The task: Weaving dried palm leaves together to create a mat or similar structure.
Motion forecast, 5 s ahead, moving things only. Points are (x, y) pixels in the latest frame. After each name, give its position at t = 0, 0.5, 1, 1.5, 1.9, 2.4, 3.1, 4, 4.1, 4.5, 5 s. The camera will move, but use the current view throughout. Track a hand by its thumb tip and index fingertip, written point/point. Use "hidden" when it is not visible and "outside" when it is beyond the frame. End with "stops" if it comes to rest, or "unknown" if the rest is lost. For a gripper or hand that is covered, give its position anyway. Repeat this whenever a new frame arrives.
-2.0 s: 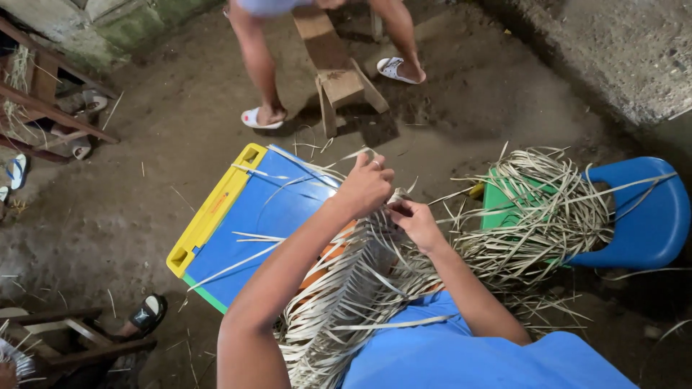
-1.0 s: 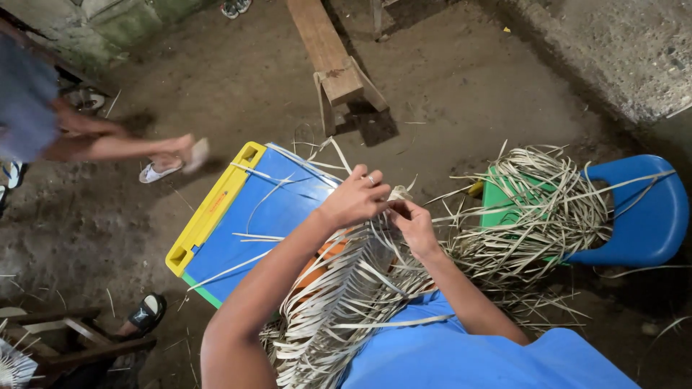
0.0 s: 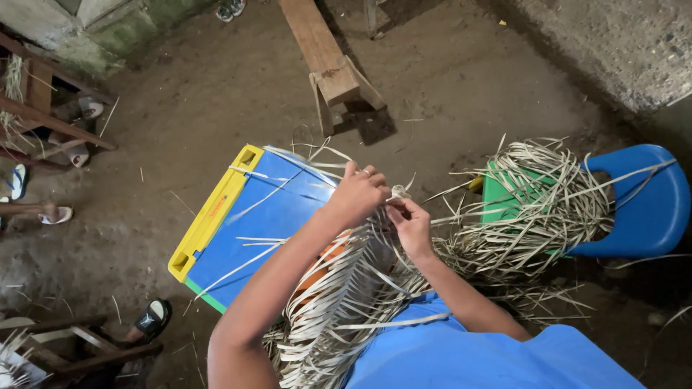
left hand: (384, 199)/(382, 197) (386, 198)/(379, 195) (382, 204)/(375, 212) (380, 204)/(380, 207) (272, 226)/(281, 225) (340, 214)/(324, 210) (375, 207)/(366, 213) stops
right hand: (386, 209)/(386, 204) (384, 210)/(385, 205) (390, 207)/(386, 205) (392, 204)/(387, 206) (388, 204)/(387, 203) (385, 206)/(384, 205) (380, 203)/(379, 201) (383, 214)/(381, 220) (379, 216)/(378, 217) (389, 173)/(392, 185) (382, 159)/(390, 169)

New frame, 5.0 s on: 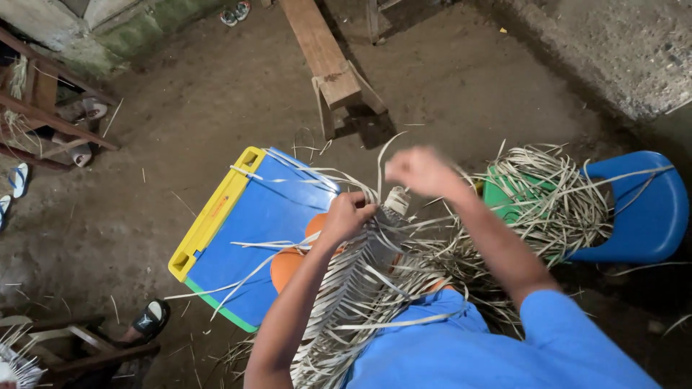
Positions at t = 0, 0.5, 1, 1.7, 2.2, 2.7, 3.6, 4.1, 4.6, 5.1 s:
left hand: (377, 209)/(370, 215) (366, 210)/(364, 213) (359, 213)/(363, 210) (361, 212)/(368, 209) (364, 218)/(364, 219) (364, 217)/(364, 218) (372, 214)/(372, 215) stops
right hand: (385, 162)/(393, 171) (375, 202)/(377, 200) (376, 203)/(378, 200) (371, 220)/(369, 222) (384, 162)/(385, 168) (367, 204)/(371, 201) (400, 223)/(401, 210) (378, 224)/(382, 219) (385, 209)/(388, 216) (380, 204)/(384, 207)

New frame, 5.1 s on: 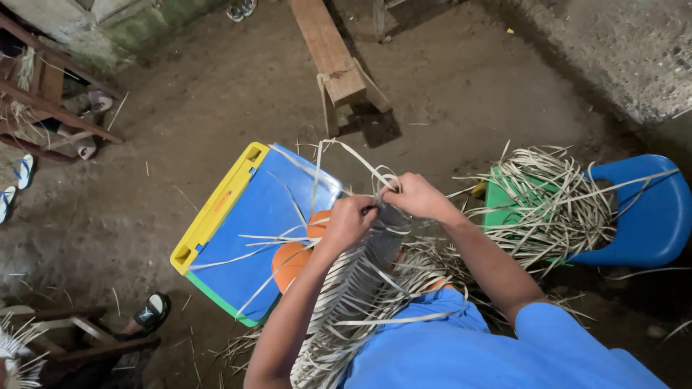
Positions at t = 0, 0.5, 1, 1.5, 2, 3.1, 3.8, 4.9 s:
left hand: (376, 210)/(376, 208) (375, 208)/(376, 208) (379, 205)/(380, 205) (381, 196)/(379, 196) (390, 188)/(391, 183) (389, 163)/(390, 164) (308, 9)/outside (394, 195)/(392, 191)
right hand: (383, 198)/(387, 202) (384, 219)/(391, 221) (387, 210)/(392, 204) (387, 206)/(387, 208) (416, 198)/(433, 183) (532, 193)/(555, 179) (382, 212)/(382, 207) (381, 206)/(384, 205)

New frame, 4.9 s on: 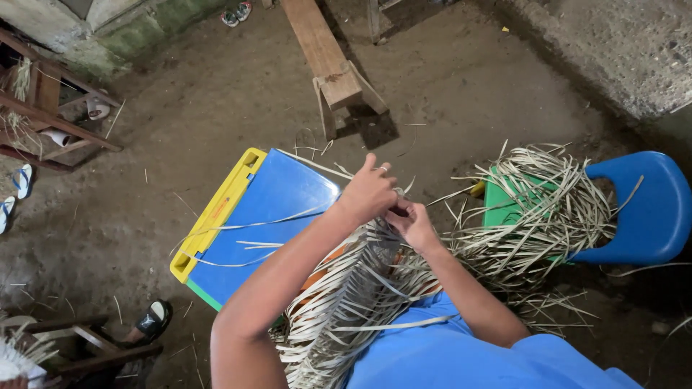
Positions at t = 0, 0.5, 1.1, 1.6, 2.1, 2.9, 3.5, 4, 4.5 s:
left hand: (388, 200)/(386, 196) (390, 198)/(388, 197) (392, 193)/(384, 193) (395, 194)/(386, 197) (387, 204)/(374, 207) (385, 199)/(377, 197) (382, 207)/(374, 212) (377, 207)/(375, 210) (242, 229)/(247, 225)

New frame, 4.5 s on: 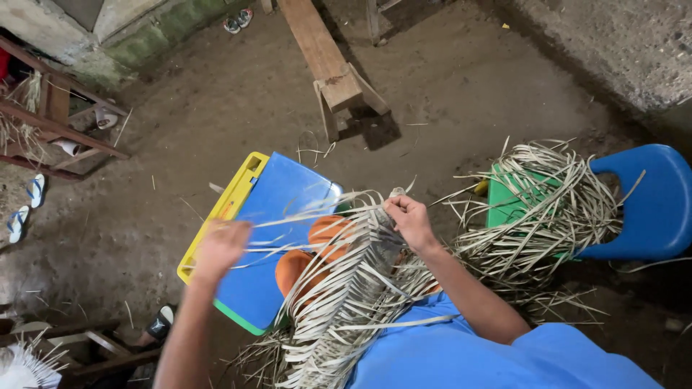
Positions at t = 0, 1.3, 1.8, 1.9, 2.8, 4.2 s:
left hand: (243, 232)/(248, 228) (374, 211)/(363, 217) (371, 209)/(363, 216) (370, 211)/(363, 218) (372, 216)/(363, 218) (360, 216)/(360, 219)
right hand: (384, 205)/(383, 206) (378, 209)/(379, 207) (381, 223)/(381, 217) (381, 223)/(382, 218) (388, 156)/(391, 164) (376, 204)/(376, 202)

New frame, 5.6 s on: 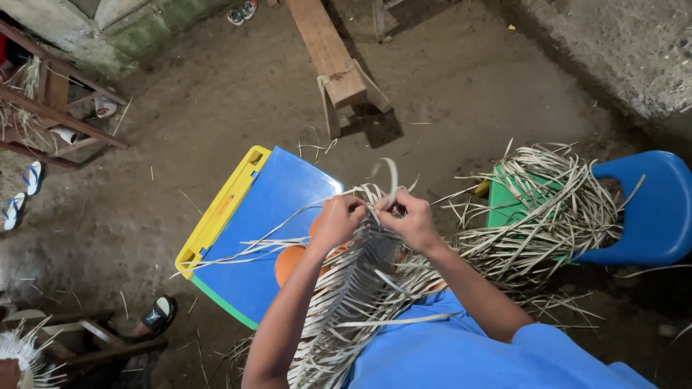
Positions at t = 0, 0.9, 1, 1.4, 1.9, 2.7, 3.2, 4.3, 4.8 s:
left hand: (361, 210)/(365, 210) (371, 207)/(372, 206) (370, 208)/(372, 207) (369, 209)/(375, 207) (373, 214)/(376, 209) (376, 208)/(377, 210) (364, 205)/(362, 207) (390, 197)/(382, 203) (320, 68)/(303, 59)
right hand: (377, 216)/(379, 211) (380, 220)/(381, 220) (379, 221)/(380, 217) (381, 217)/(380, 219) (383, 199)/(384, 202) (377, 219)/(384, 214) (599, 197)/(593, 176) (381, 218)/(382, 210) (386, 216)/(386, 210)

